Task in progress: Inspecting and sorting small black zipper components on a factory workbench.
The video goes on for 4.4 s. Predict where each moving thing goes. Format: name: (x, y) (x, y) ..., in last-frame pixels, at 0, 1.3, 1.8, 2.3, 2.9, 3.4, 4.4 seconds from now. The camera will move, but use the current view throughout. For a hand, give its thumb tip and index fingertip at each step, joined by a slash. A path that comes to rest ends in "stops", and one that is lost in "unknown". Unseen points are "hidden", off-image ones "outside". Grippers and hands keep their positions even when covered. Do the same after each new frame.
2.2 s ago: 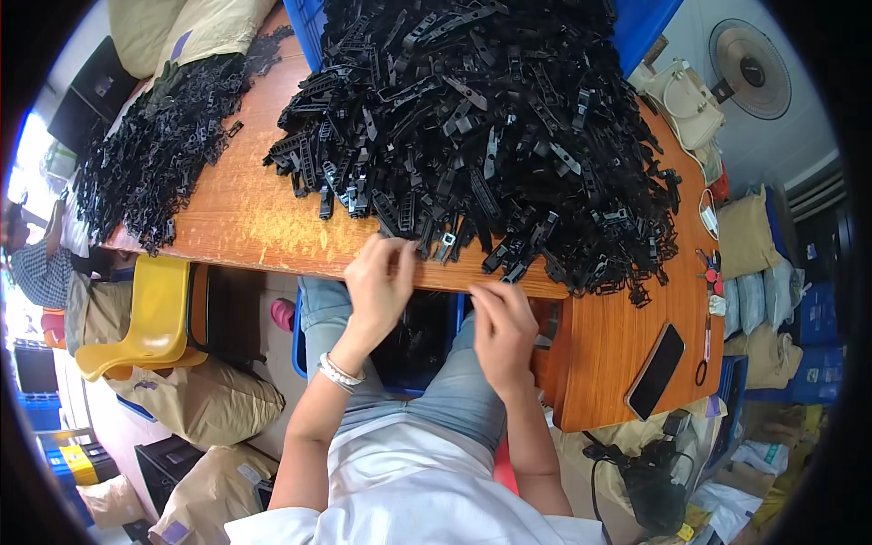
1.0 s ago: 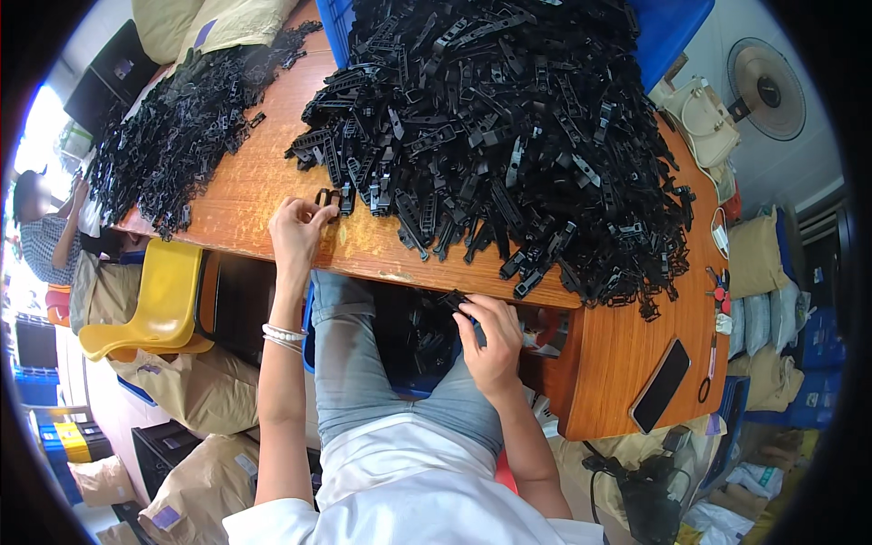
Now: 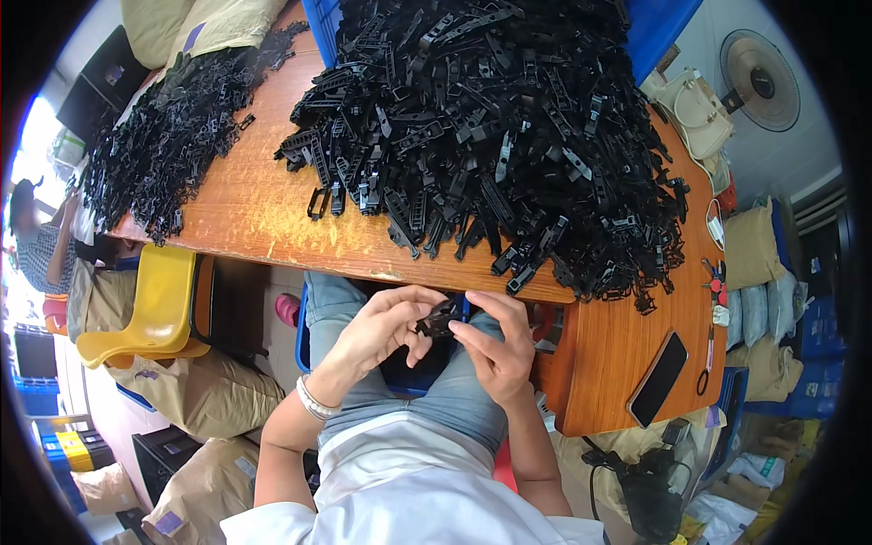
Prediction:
black rectangular buckle frame: (433, 324) (485, 327) (499, 292) (490, 311) (488, 319) (513, 332) hidden
black plastic buckle lever: hidden hidden (456, 260) (461, 307) (469, 309) (505, 330) hidden
left hand: (420, 305)/(441, 302) (482, 136)/(476, 114) (442, 275)/(440, 251) (452, 317)/(459, 293) (483, 322)/(485, 306) (519, 344)/(513, 332) (549, 304)/(558, 287)
right hand: (462, 334)/(454, 322) (497, 334)/(491, 333) (518, 300)/(508, 295) (512, 304)/(504, 307) (505, 323)/(505, 322) (523, 341)/(522, 324) (552, 319)/(554, 308)

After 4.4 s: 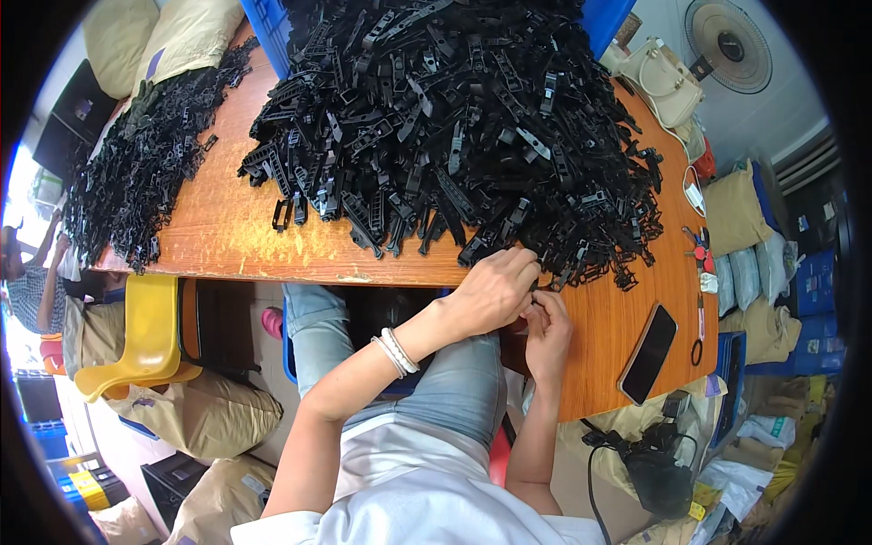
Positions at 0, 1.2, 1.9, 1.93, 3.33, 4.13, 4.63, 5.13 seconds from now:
black rectangular buckle frame: hidden (459, 339) (399, 341) (391, 340) hidden hidden hidden hidden
black slotted plastic strap: hidden (460, 320) (394, 336) (386, 334) hidden hidden hidden hidden
black rectangular buckle frame: (282, 214) (282, 214) (282, 214) (282, 214) (435, 324) (504, 307) (507, 286) (496, 304)
black plastic buckle lever: hidden hidden hidden hidden hidden hidden (506, 198) (477, 301)
left hand: (523, 291)/(530, 272) (456, 351)/(456, 309) (393, 354)/(398, 332) (380, 337)/(382, 316) (440, 340)/(445, 313) (505, 194)/(507, 185) (489, 208)/(484, 203) (468, 310)/(477, 301)
right hand: (530, 305)/(530, 294) (481, 331)/(485, 308) (423, 354)/(421, 330) (427, 349)/(426, 327) (453, 341)/(447, 323) (513, 317)/(511, 307) (516, 298)/(514, 291) (514, 310)/(509, 308)

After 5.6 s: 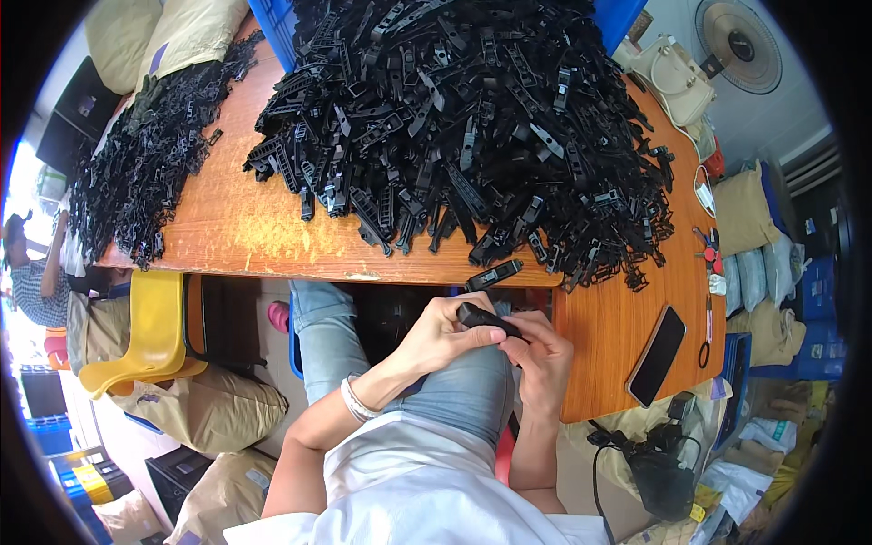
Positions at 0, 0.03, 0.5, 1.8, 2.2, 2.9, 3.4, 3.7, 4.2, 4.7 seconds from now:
black rectangular buckle frame: (496, 324) (496, 325) (551, 311) (465, 345) (401, 340) hidden hidden hidden hidden hidden
black slotted plastic strap: (493, 274) (493, 274) (503, 268) (462, 339) hidden hidden hidden hidden hidden hidden
black rectangular buckle frame: hidden hidden hidden hidden hidden (273, 191) (282, 194) (293, 215) (359, 265) (453, 301)
small black plastic clip: hidden hidden hidden hidden hidden (539, 247) (540, 249) (528, 248) (482, 283) (460, 300)
left hand: (502, 333)/(498, 328) (502, 331)/(498, 330) (493, 281)/(495, 266) (459, 361)/(466, 321) (341, 235)/(344, 229) (276, 193)/(270, 183) (284, 207)/(273, 211) (290, 212)/(286, 215) (361, 271)/(355, 232) (449, 317)/(452, 284)
right hand: (503, 337)/(508, 319) (504, 339)/(509, 321) (561, 327)/(561, 312) (476, 345)/(482, 321) (442, 345)/(430, 327) (488, 319)/(481, 308) (533, 256)/(549, 243) (516, 237)/(533, 235) (480, 296)/(489, 290) (465, 319)/(467, 304)

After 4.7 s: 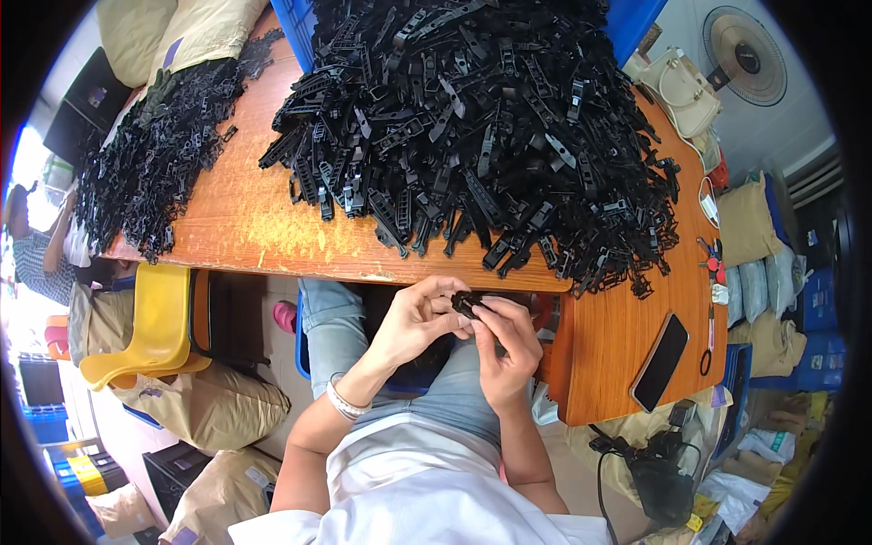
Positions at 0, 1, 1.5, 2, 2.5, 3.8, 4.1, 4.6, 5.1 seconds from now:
black rectangular buckle frame: (465, 304) (526, 305) (531, 286) (513, 294) (503, 301) (442, 316) (440, 313) (439, 318) (459, 342)
black plastic buckle lever: hidden hidden (539, 202) (488, 288) (486, 297) (428, 307) (425, 306) (424, 309) (445, 337)
left hand: (460, 319)/(464, 287) (531, 201)/(535, 193) (526, 212)/(518, 194) (483, 299)/(486, 276) (483, 311)/(490, 284) (427, 311)/(448, 321) (422, 306)/(445, 312) (429, 312)/(446, 317) (467, 353)/(465, 346)
right hand: (477, 322)/(479, 307) (527, 318)/(529, 311) (540, 300)/(542, 291) (532, 299)/(526, 293) (523, 304)/(517, 302) (505, 345)/(489, 347) (530, 339)/(526, 332) (522, 329)/(532, 316) (464, 361)/(471, 329)

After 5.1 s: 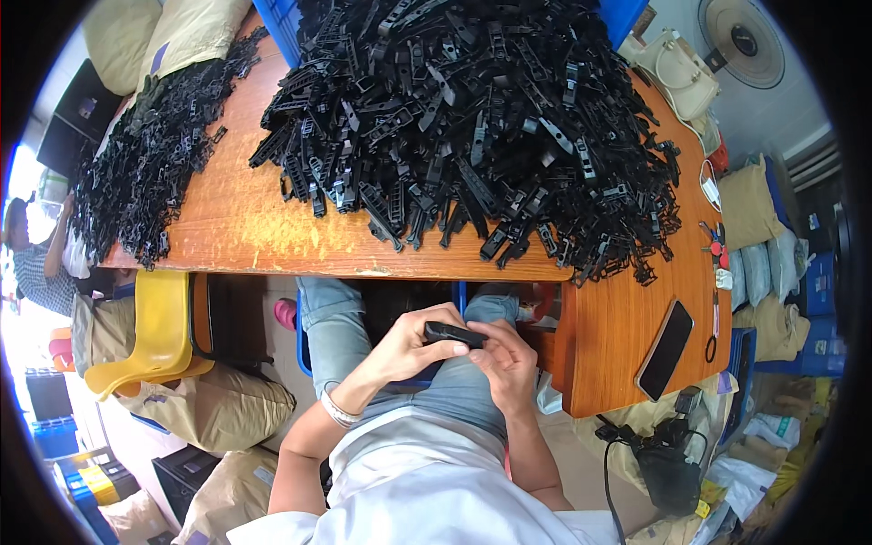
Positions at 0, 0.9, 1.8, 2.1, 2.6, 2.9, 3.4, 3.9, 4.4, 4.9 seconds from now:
black rectangular buckle frame: (459, 335) (519, 314) (486, 318) (481, 325) (469, 331) (456, 339) hidden hidden hidden hidden
black slotted plastic strap: (495, 243) hidden (484, 296) (477, 316) (466, 325) (452, 332) hidden hidden hidden hidden
black rectangular buckle frame: hidden hidden hidden hidden (282, 188) (282, 188) (284, 183) (293, 203) (447, 289) (470, 300)
small black plastic clip: hidden hidden hidden hidden hidden hidden hidden (562, 251) (555, 260) (557, 269)
left hand: (467, 347)/(465, 339) (513, 252)/(503, 250) (482, 332)/(482, 293) (475, 342)/(479, 305) (460, 346)/(466, 308) (450, 354)/(455, 317) (286, 185)/(280, 189) (299, 207)/(295, 229) (444, 287)/(448, 268) (458, 280)/(478, 285)
right hand: (465, 355)/(470, 322) (526, 325)/(526, 311) (502, 325)/(504, 306) (488, 332)/(496, 296) (470, 344)/(483, 304) (465, 346)/(468, 318) (486, 322)/(476, 311) (553, 258)/(572, 244) (559, 272)/(561, 266) (562, 280)/(563, 273)

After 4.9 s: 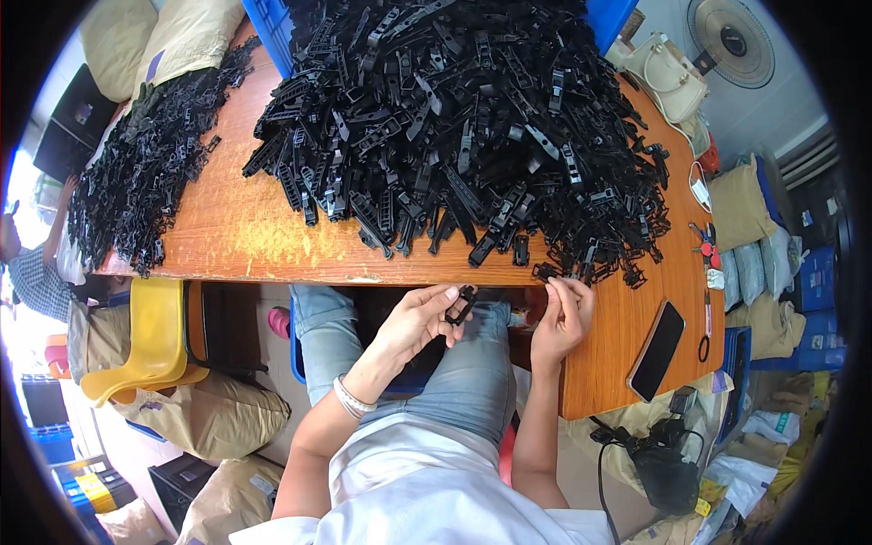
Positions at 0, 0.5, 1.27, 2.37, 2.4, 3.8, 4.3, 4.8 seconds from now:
black rectangular buckle frame: (461, 305) (467, 324) (525, 301) (527, 279) (526, 279) (500, 298) (504, 288) (474, 310)
small black plastic clip: (548, 274) (489, 320) hidden hidden hidden hidden hidden hidden
black plastic buckle lever: hidden hidden hidden (460, 218) (463, 232) (491, 295) hidden hidden
black slotted plastic strap: hidden hidden hidden hidden hidden hidden (465, 260) (461, 278)
left hand: (450, 286)/(469, 291) (463, 298)/(481, 316) (484, 209)/(485, 205) (465, 229)/(451, 207) (464, 243)/(455, 219) (492, 260)/(484, 254) (456, 272)/(444, 266) (444, 285)/(449, 273)
right hand: (553, 285)/(553, 278) (499, 329)/(491, 320) (528, 318)/(530, 306) (531, 292)/(528, 285) (532, 292)/(528, 286) (505, 314)/(507, 298) (517, 294)/(520, 282) (494, 313)/(492, 296)

